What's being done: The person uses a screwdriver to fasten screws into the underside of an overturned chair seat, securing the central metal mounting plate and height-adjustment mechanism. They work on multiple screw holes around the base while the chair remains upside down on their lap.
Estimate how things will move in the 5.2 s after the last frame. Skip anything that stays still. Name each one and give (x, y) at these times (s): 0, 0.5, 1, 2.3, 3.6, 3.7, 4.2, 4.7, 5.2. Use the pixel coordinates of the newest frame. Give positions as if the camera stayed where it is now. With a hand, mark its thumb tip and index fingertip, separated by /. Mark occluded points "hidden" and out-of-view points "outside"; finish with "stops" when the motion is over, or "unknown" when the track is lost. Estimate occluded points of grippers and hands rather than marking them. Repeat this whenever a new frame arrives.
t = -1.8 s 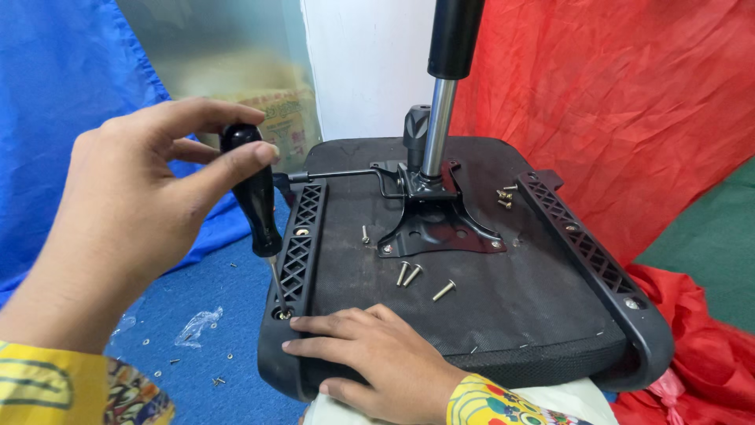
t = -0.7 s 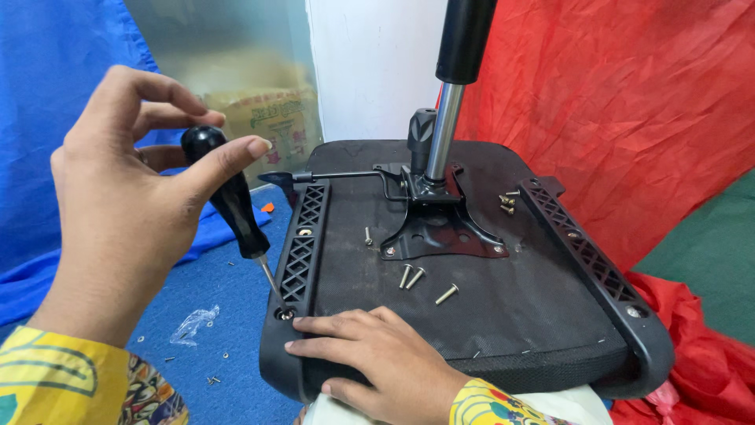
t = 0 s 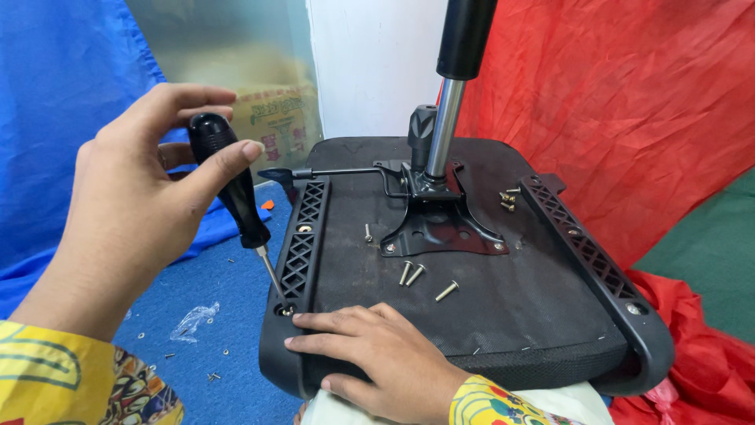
black-handled screwdriver: (243, 213) (256, 213) (263, 213) (252, 211) (251, 215) (244, 216) (252, 213) (257, 210) (264, 210)
left hand: (256, 153)/(226, 109) (251, 124)/(226, 115) (267, 140)/(242, 115) (232, 144)/(232, 100) (241, 130)/(196, 126) (245, 118)/(187, 125) (231, 154)/(222, 113) (235, 132)/(215, 113) (255, 124)/(245, 115)
right hand: (330, 392)/(290, 346) (331, 391)/(290, 346) (332, 391)/(289, 347) (332, 391)/(291, 347) (333, 391)/(293, 346) (333, 391)/(293, 346) (331, 392)/(294, 344) (306, 360)/(297, 331) (282, 318)/(284, 294)

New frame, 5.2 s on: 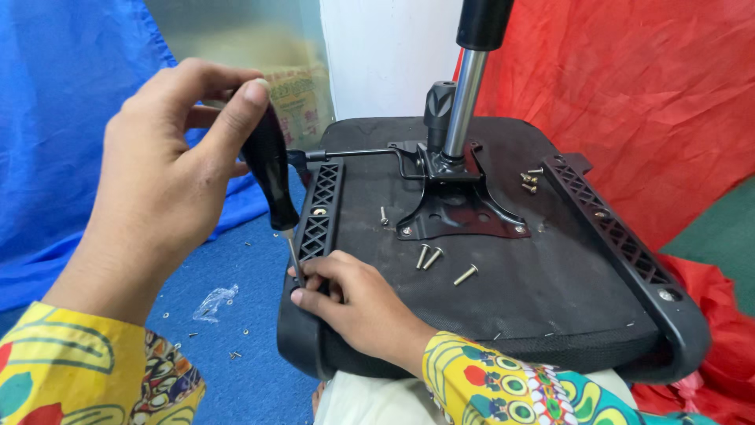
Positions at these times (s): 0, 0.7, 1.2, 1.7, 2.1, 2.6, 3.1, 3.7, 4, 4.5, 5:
black-handled screwdriver: (275, 189) (262, 194) (266, 188) (266, 193) (261, 197) (268, 194) (272, 195) (266, 195) (261, 199) (265, 196) (250, 197)
left hand: (264, 97)/(254, 89) (222, 110)/(263, 85) (240, 109)/(247, 61) (264, 110)/(244, 83) (285, 120)/(211, 82) (257, 102)/(241, 83) (261, 112)/(268, 91) (244, 92)/(261, 80) (277, 115)/(222, 93) (238, 101)/(266, 82) (270, 121)/(231, 89)
right hand: (295, 300)/(296, 276) (300, 289)/(294, 281) (326, 303)/(306, 280) (333, 314)/(304, 285) (335, 316)/(306, 288) (332, 316)/(306, 285) (333, 317)/(306, 287) (332, 316)/(305, 286) (331, 314)/(305, 287) (329, 314)/(304, 286) (332, 323)/(307, 293)

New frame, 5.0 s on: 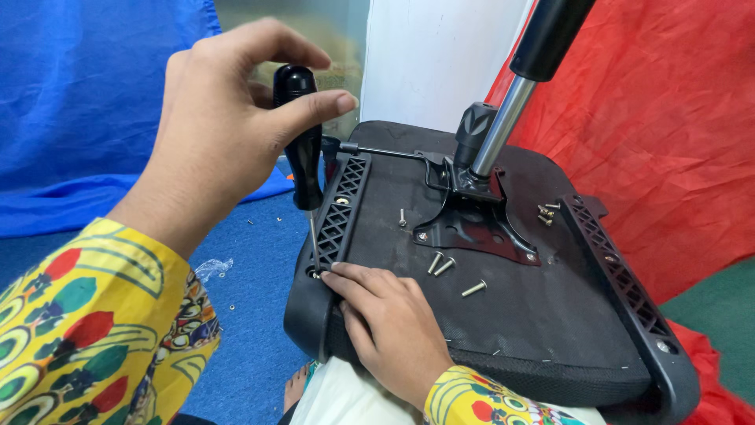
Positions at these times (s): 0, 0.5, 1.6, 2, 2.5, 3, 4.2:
black-handled screwdriver: (304, 172) (314, 174) (318, 171) (313, 170) (306, 173) (320, 173) (317, 177)
left hand: (342, 105)/(311, 66) (337, 116)/(319, 74) (326, 95)/(333, 57) (360, 116)/(330, 68) (345, 97)/(276, 77) (345, 115)/(308, 56) (340, 119)/(323, 83)

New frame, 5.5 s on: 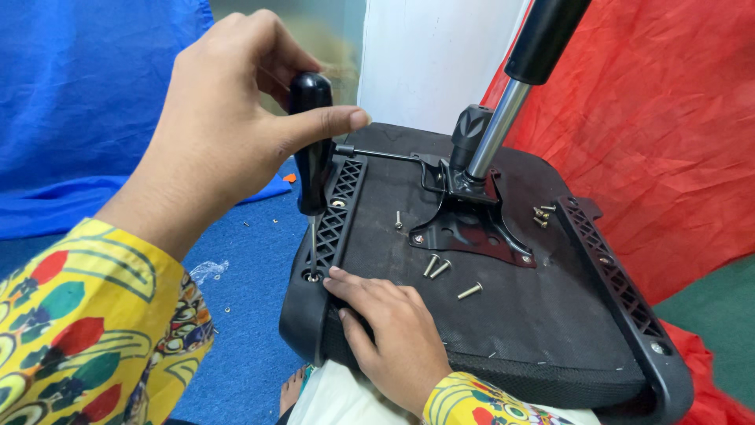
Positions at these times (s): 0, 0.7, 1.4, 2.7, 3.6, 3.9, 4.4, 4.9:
left hand: (352, 119)/(297, 73) (346, 107)/(336, 81) (340, 92)/(338, 75) (340, 99)/(324, 66) (326, 116)/(304, 74) (314, 120)/(303, 67) (334, 108)/(287, 70) (309, 86)/(331, 64)

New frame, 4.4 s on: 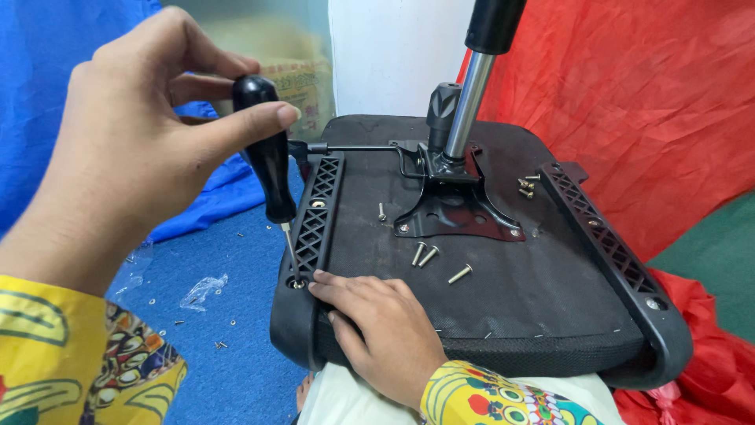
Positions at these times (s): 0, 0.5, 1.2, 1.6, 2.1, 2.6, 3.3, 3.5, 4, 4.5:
left hand: (282, 112)/(225, 78) (251, 92)/(274, 65) (276, 111)/(247, 81) (259, 100)/(285, 71) (271, 95)/(265, 80) (280, 99)/(206, 83) (292, 107)/(275, 73) (284, 109)/(277, 70) (265, 95)/(277, 46) (271, 91)/(265, 58)

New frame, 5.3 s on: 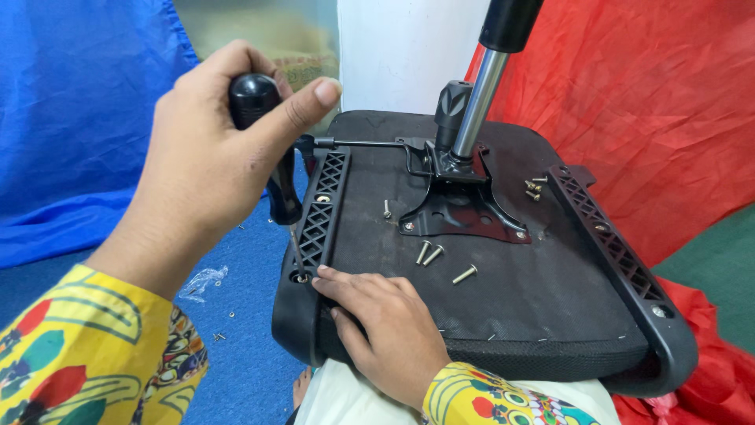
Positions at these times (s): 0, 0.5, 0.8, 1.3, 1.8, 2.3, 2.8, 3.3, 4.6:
black-handled screwdriver: (280, 184) (354, 183) (376, 202) (484, 218) (474, 262) (468, 265) (465, 266) (466, 267) (514, 244)
left hand: (328, 103)/(275, 103) (356, 212)/(358, 185) (299, 264)/(296, 248) (299, 275)/(287, 270) (299, 275)/(282, 277) (299, 276)/(274, 275) (299, 279)/(275, 271) (286, 262)/(272, 275) (402, 276)/(393, 256)
right hand: (340, 317)/(321, 287) (359, 188)/(378, 121) (385, 181)/(399, 134) (543, 197)/(567, 182) (524, 241)/(550, 227) (515, 242)/(540, 228) (514, 245)/(539, 230) (513, 245)/(539, 230) (597, 244)/(603, 237)

